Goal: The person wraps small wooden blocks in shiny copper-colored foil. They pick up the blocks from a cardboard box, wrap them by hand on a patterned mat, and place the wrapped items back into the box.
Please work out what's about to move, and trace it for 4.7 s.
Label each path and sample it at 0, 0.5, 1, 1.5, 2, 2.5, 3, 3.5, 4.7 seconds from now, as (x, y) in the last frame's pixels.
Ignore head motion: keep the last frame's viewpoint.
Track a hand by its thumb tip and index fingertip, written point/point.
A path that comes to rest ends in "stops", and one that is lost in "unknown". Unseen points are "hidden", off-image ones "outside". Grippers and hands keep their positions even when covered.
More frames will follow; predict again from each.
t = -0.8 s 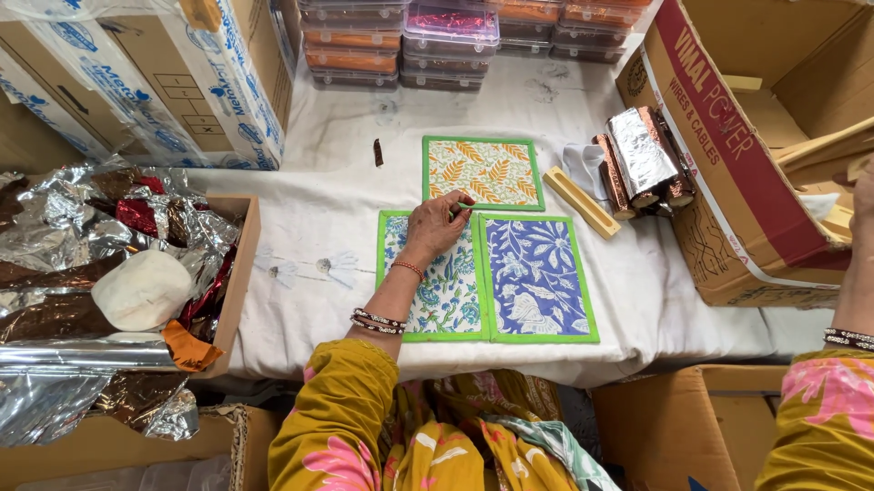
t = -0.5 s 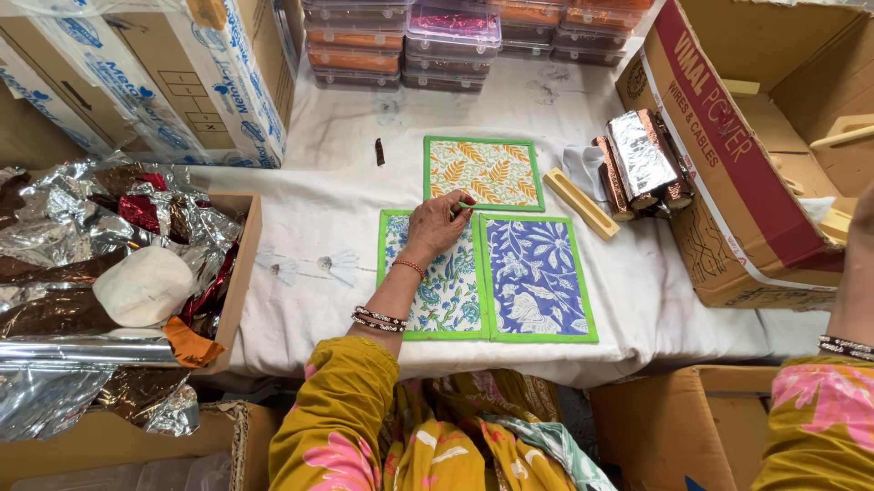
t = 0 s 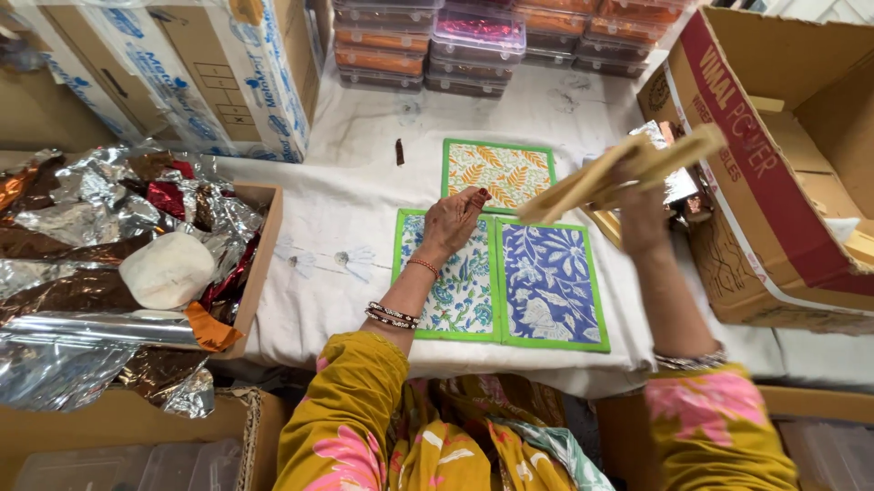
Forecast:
pair of long grooved wooden blocks: (601, 180) (506, 191) (506, 187) (501, 186) (486, 183) (480, 175) (482, 179) (495, 197) (496, 204)
small bunch of pale wooden blocks: hidden (555, 179) (554, 187) (537, 201) (554, 201) (551, 200) (536, 181) (654, 154) hidden
left hand: (485, 195)/(482, 206) (498, 221)/(492, 184) (488, 203)/(483, 181) (471, 186)/(470, 175) (449, 167)/(454, 168) (438, 164)/(445, 168) (440, 164)/(446, 168) (460, 171)/(465, 177) (474, 183)/(470, 180)
right hand: (628, 157)/(613, 157) (544, 170)/(525, 175) (553, 173)/(534, 171) (554, 175)/(537, 176) (569, 176)/(561, 168) (537, 178)/(548, 167) (517, 188)/(523, 180) (621, 165)/(645, 157) (518, 189)/(520, 181)

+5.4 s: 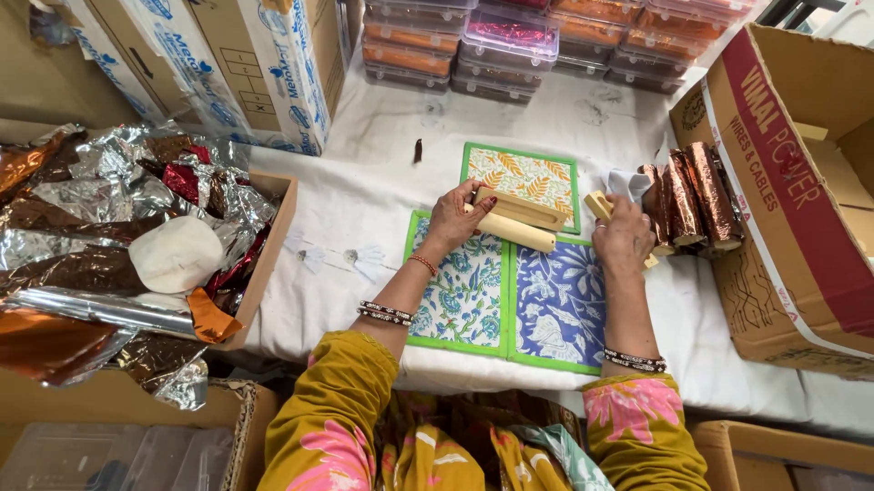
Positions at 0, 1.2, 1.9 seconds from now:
pair of long grooved wooden blocks: (519, 220) (512, 219) (511, 202)
single grooved wooden block: (620, 228) (687, 313) (687, 313)
left hand: (497, 199)/(489, 193) (493, 197)/(485, 191) (482, 203)/(475, 166)
right hand: (603, 229)/(610, 197) (611, 240)/(623, 229) (528, 201)/(540, 193)

